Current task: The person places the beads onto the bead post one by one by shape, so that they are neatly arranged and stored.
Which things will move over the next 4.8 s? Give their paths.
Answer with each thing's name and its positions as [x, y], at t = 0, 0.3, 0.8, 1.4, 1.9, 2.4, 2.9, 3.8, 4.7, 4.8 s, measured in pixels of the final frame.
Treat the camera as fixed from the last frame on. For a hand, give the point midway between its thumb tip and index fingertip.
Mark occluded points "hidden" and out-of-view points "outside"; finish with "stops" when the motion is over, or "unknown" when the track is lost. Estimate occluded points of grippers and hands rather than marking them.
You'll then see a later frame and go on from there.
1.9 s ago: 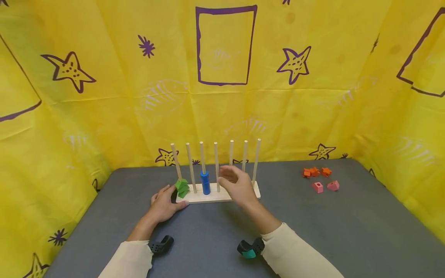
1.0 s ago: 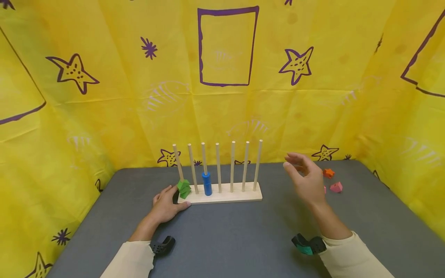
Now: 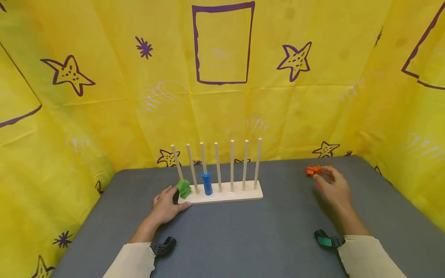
pink diamond-shaped bead: [322, 185] [322, 185] [316, 179] [302, 160] [283, 145] [256, 133] [238, 134] [231, 144] [231, 163] [231, 166]
right hand: [319, 171] [317, 180] [317, 176] [304, 159] [283, 145] [255, 134] [235, 132] [228, 141] [230, 156] [230, 159]

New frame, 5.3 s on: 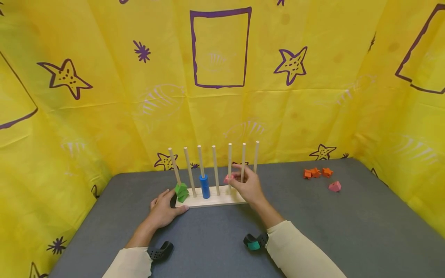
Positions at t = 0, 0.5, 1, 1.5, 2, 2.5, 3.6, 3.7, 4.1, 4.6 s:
pink diamond-shaped bead: [229, 179] [229, 186] [229, 191] stops
right hand: [227, 173] [227, 185] [229, 188] [231, 185] [242, 169] [290, 147] [356, 164] [354, 166] [341, 180] [338, 185]

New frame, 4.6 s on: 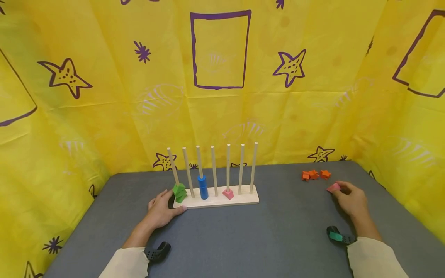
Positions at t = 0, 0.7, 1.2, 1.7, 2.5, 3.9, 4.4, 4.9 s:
pink diamond-shaped bead: [334, 188] [337, 171] [326, 159] [314, 147] [272, 136] [227, 146] [227, 155] [227, 169]
right hand: [336, 187] [337, 173] [327, 160] [314, 150] [271, 132] [224, 145] [225, 152] [224, 166]

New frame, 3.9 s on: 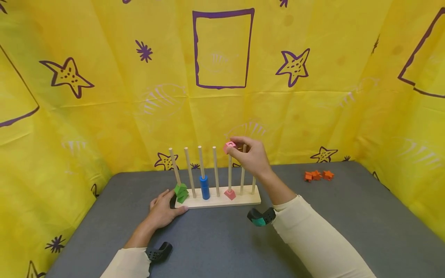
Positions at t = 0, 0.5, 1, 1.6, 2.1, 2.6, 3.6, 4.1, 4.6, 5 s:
pink diamond-shaped bead: [229, 146] [229, 156] [228, 169] [229, 183] [229, 188] stops
right hand: [226, 145] [227, 153] [226, 166] [226, 180] [227, 187] [234, 180] [311, 154] [312, 163] [303, 175] [301, 176]

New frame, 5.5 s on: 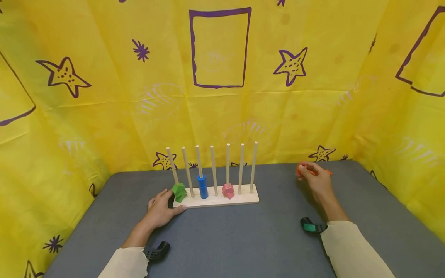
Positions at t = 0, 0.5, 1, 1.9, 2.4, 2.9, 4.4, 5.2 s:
orange star-shaped bead: [300, 169] [296, 158] [292, 146] [263, 134] [257, 138] [256, 147] [253, 178] [252, 189]
right hand: [299, 166] [295, 158] [290, 147] [259, 135] [252, 138] [251, 148] [249, 179] [248, 192]

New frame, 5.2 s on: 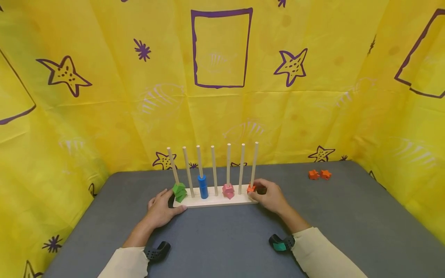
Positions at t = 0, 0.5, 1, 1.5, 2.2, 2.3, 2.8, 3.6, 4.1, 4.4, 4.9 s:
orange star-shaped bead: [314, 175] [314, 175] [314, 175] [314, 175] [310, 176] [309, 174] [303, 161] [293, 144] [271, 134] [261, 136] [257, 140]
right hand: [248, 192] [256, 181] [290, 160] [313, 163] [308, 174] [307, 173] [300, 162] [290, 141] [267, 134] [257, 135] [253, 138]

